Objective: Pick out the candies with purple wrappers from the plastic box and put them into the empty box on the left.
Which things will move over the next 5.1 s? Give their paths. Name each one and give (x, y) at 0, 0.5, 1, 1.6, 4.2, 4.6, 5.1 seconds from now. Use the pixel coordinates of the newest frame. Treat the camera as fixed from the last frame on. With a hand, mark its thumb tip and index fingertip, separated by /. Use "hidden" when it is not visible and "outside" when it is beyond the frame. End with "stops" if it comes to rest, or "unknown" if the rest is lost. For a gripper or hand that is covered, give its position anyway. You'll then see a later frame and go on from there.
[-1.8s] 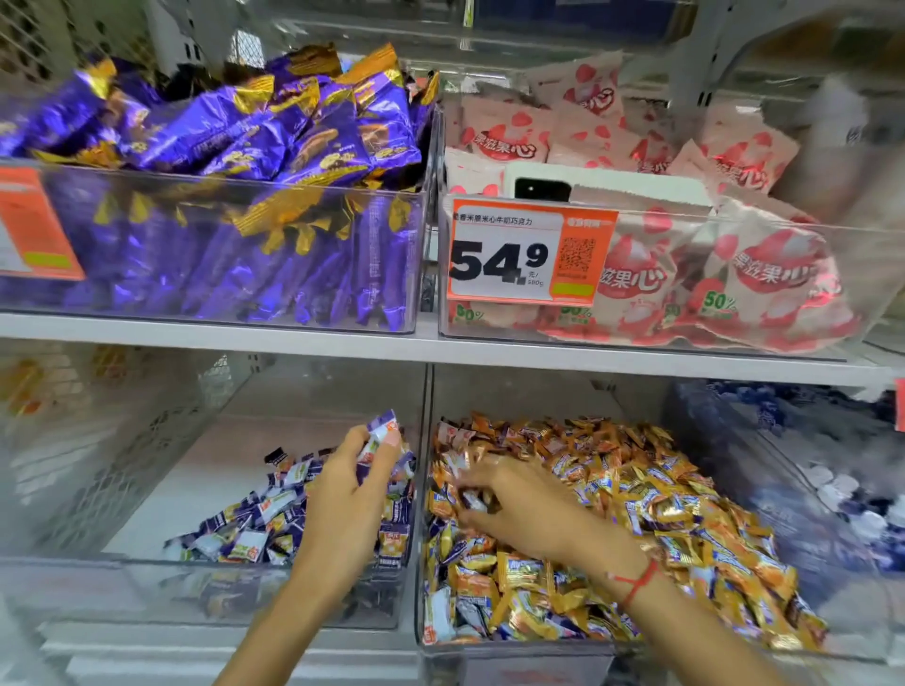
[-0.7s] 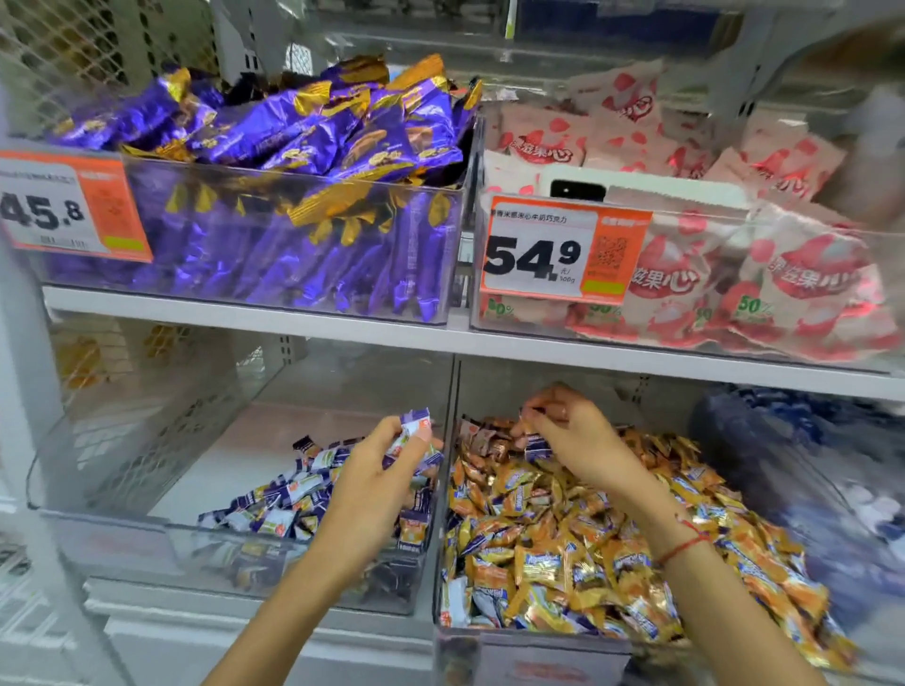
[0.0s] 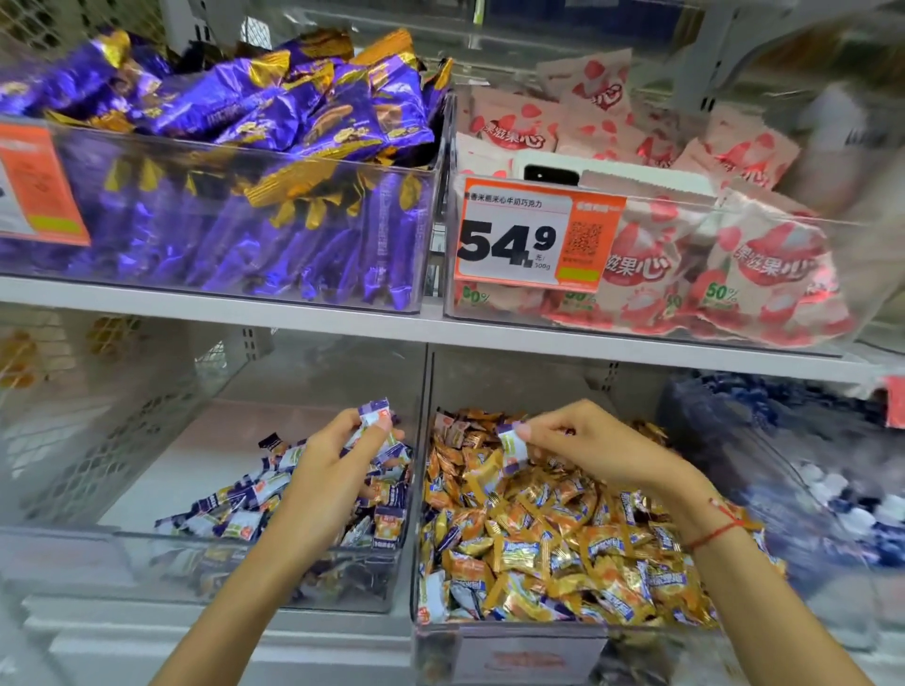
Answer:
purple-wrapped candy: (512, 446) (395, 422) hidden hidden hidden hidden hidden
purple-wrapped candy: hidden hidden (470, 504) (393, 416) hidden hidden hidden
purple-wrapped candy: hidden hidden hidden hidden hidden (529, 499) (507, 448)
left hand: (385, 412)/(399, 414) (331, 417)/(324, 392) (406, 459)/(418, 420) (406, 422)/(413, 402) (433, 454)/(426, 409) (437, 458)/(430, 407) (485, 440)/(478, 400)
right hand: (515, 426)/(547, 470) (386, 418)/(358, 392) (454, 502)/(439, 469) (424, 396)/(410, 385) (552, 485)/(536, 492) (515, 510)/(500, 493) (516, 454)/(509, 489)

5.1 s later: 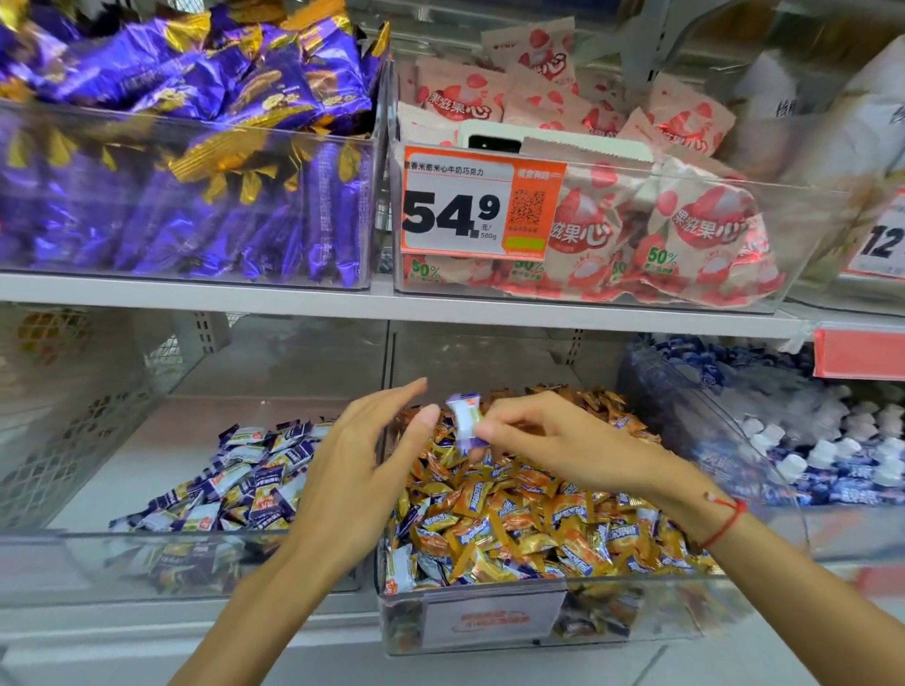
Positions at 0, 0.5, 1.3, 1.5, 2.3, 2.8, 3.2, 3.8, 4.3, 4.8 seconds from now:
purple-wrapped candy: (465, 420) (358, 393) (368, 431) (360, 397) (344, 396) (335, 396) (279, 393) hidden hidden hidden
purple-wrapped candy: hidden (459, 420) (390, 407) (394, 412) (383, 412) (373, 412) (319, 412) hidden hidden hidden
purple-wrapped candy: hidden hidden hidden hidden (495, 383) (466, 411) (420, 387) hidden hidden hidden
left hand: (440, 412)/(435, 375) (365, 392)/(370, 372) (362, 378)/(400, 385) (371, 391)/(396, 380) (348, 392)/(371, 374) (339, 392)/(361, 379) (289, 384)/(310, 376) (362, 410)/(391, 395) (650, 515)/(661, 477) (588, 506)/(552, 441)
right hand: (474, 425)/(469, 460) (495, 445)/(463, 419) (376, 427)/(393, 386) (439, 390)/(435, 366) (482, 400)/(488, 381) (453, 416)/(465, 414) (401, 402)/(422, 433) (527, 446)/(511, 417) (705, 491)/(688, 459) (673, 446)/(638, 429)

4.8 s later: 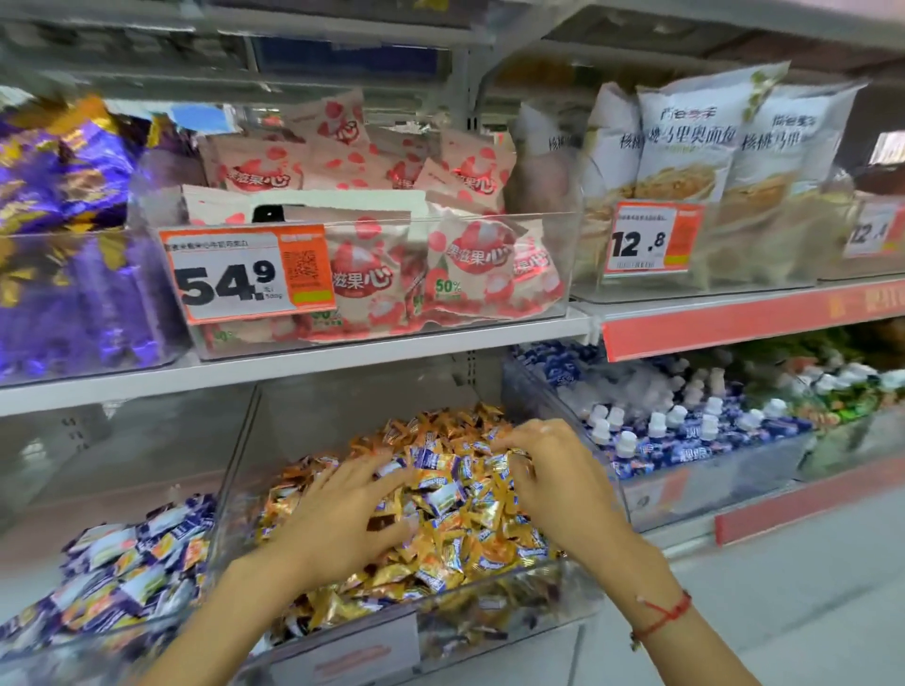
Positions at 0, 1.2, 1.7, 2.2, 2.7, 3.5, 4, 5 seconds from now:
purple-wrapped candy: hidden (326, 487) (323, 479) (282, 479) (301, 486) (281, 479) hidden hidden
purple-wrapped candy: hidden (443, 489) (407, 447) (319, 489) (332, 513) (292, 488) hidden hidden
purple-wrapped candy: hidden (371, 471) (371, 471) (402, 471) (394, 444) (312, 454) hidden hidden
left hand: (421, 524)/(420, 465) (337, 484)/(361, 485) (333, 473)/(357, 476) (298, 450)/(322, 451) (329, 468)/(341, 455) (318, 458)/(326, 448) (184, 511)/(169, 482) (225, 511)/(241, 456)
right hand: (512, 447)/(485, 437) (430, 493)/(442, 486) (412, 462)/(419, 438) (386, 479)/(383, 461) (393, 448)/(385, 434) (338, 462)/(337, 452) (377, 505)/(359, 480) (295, 488)/(305, 470)

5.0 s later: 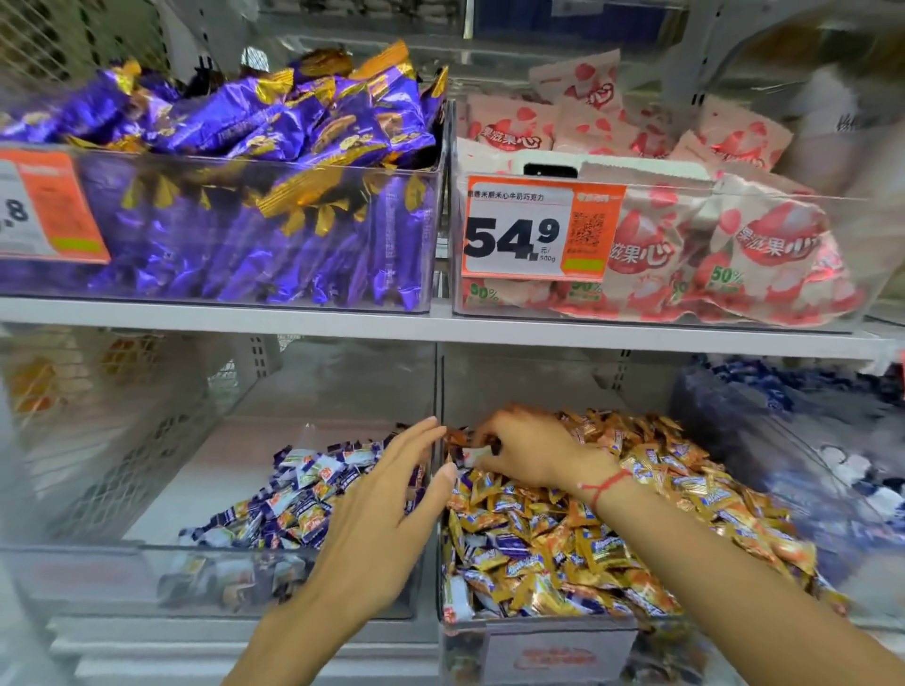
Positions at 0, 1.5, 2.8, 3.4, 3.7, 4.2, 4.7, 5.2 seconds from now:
purple-wrapped candy: (477, 455) (402, 443) (403, 442) (336, 443) hidden hidden hidden hidden
purple-wrapped candy: hidden hidden (487, 484) (420, 419) hidden hidden hidden hidden
purple-wrapped candy: hidden hidden hidden hidden hidden hidden (460, 497) (506, 472)
left hand: (460, 469)/(459, 417) (416, 422)/(418, 467) (414, 431)/(411, 452) (352, 428)/(347, 410) (376, 431)/(385, 401) (441, 478)/(437, 417) (446, 478)/(439, 418) (452, 461)/(459, 421)
right hand: (468, 458)/(473, 442) (449, 445)/(438, 450) (480, 495)/(478, 482) (426, 429)/(411, 401) (464, 415)/(441, 405) (535, 463)/(518, 449) (455, 500)/(454, 473) (493, 476)/(490, 462)

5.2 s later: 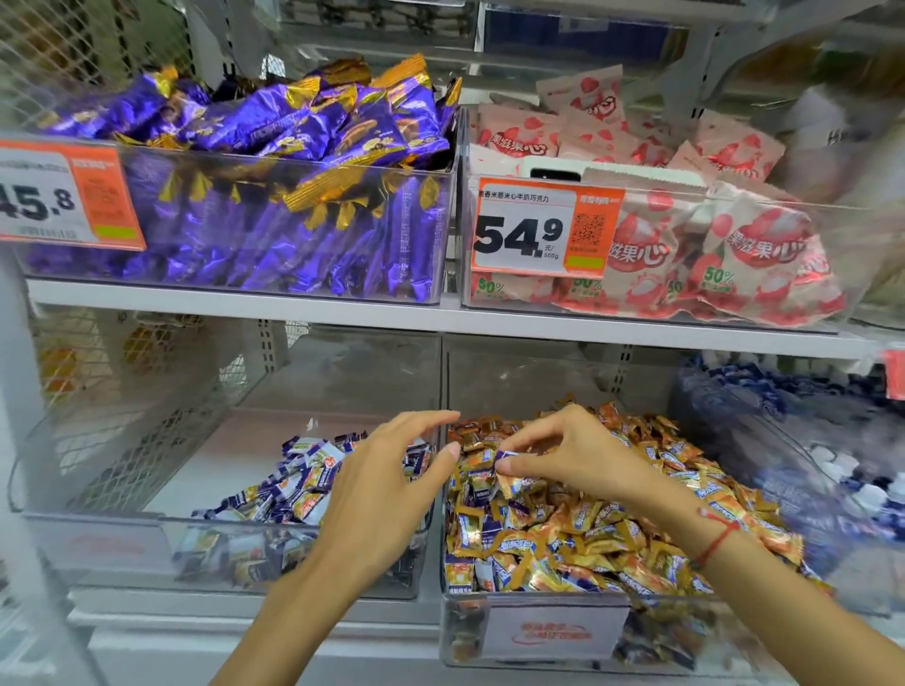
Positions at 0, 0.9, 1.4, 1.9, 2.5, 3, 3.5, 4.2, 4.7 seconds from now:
purple-wrapped candy: (508, 460) (418, 413) (422, 425) (438, 407) hidden hidden hidden hidden hidden
purple-wrapped candy: hidden (493, 524) (528, 432) (468, 403) hidden hidden hidden hidden hidden
purple-wrapped candy: hidden hidden hidden hidden hidden hidden (506, 473) (511, 401) (428, 415)
left hand: (458, 445)/(465, 409) (424, 426)/(428, 401) (426, 434)/(430, 398) (420, 405)/(444, 395) (390, 419)/(385, 388) (448, 448)/(443, 406) (447, 448)/(440, 407) (521, 447)/(509, 386) (414, 410)/(436, 389)
right hand: (496, 463)/(493, 451) (498, 517)/(494, 500) (539, 422)/(539, 410) (469, 392)/(472, 377) (488, 409)/(472, 404) (507, 478)/(504, 456) (574, 466)/(559, 454) (500, 417)/(487, 401) (492, 505)/(481, 482)

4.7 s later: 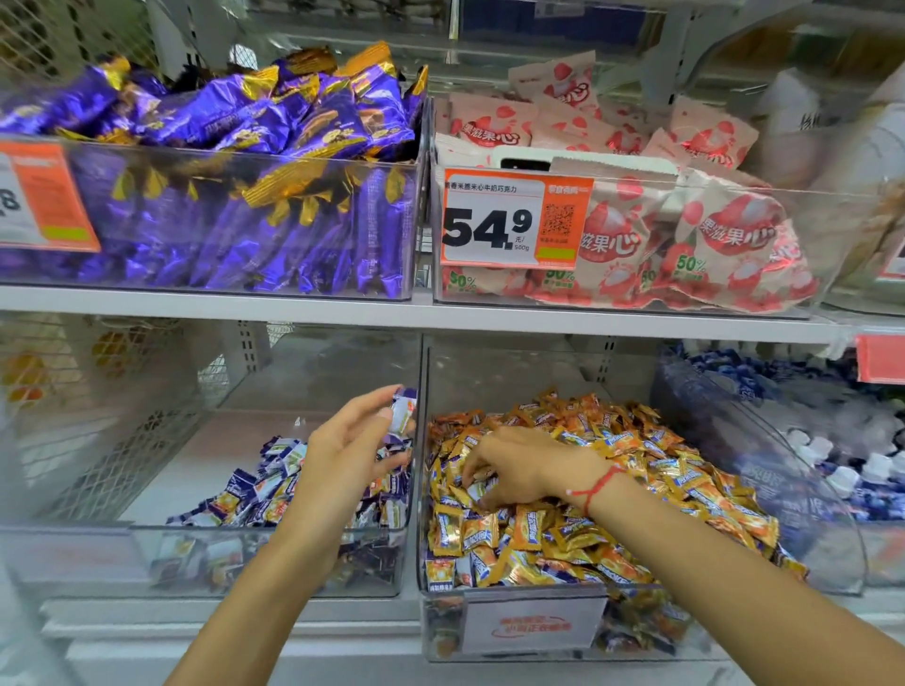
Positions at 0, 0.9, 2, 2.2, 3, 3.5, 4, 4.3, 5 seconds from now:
purple-wrapped candy: hidden hidden hidden hidden hidden hidden hidden (552, 420) (462, 422)
left hand: (389, 408)/(411, 385) (385, 406)/(392, 392) (308, 428)/(319, 392) (372, 412)/(396, 392) (642, 491)/(593, 457) (601, 435)/(584, 424) (580, 443)/(575, 446) (556, 421)/(569, 401) (461, 410)/(469, 392)
right hand: (475, 499)/(464, 477) (469, 430)/(466, 439) (354, 437)/(357, 379) (510, 454)/(493, 427) (776, 490)/(737, 455) (777, 471)/(745, 449) (637, 452)/(607, 440) (634, 450)/(611, 445) (481, 517)/(448, 460)

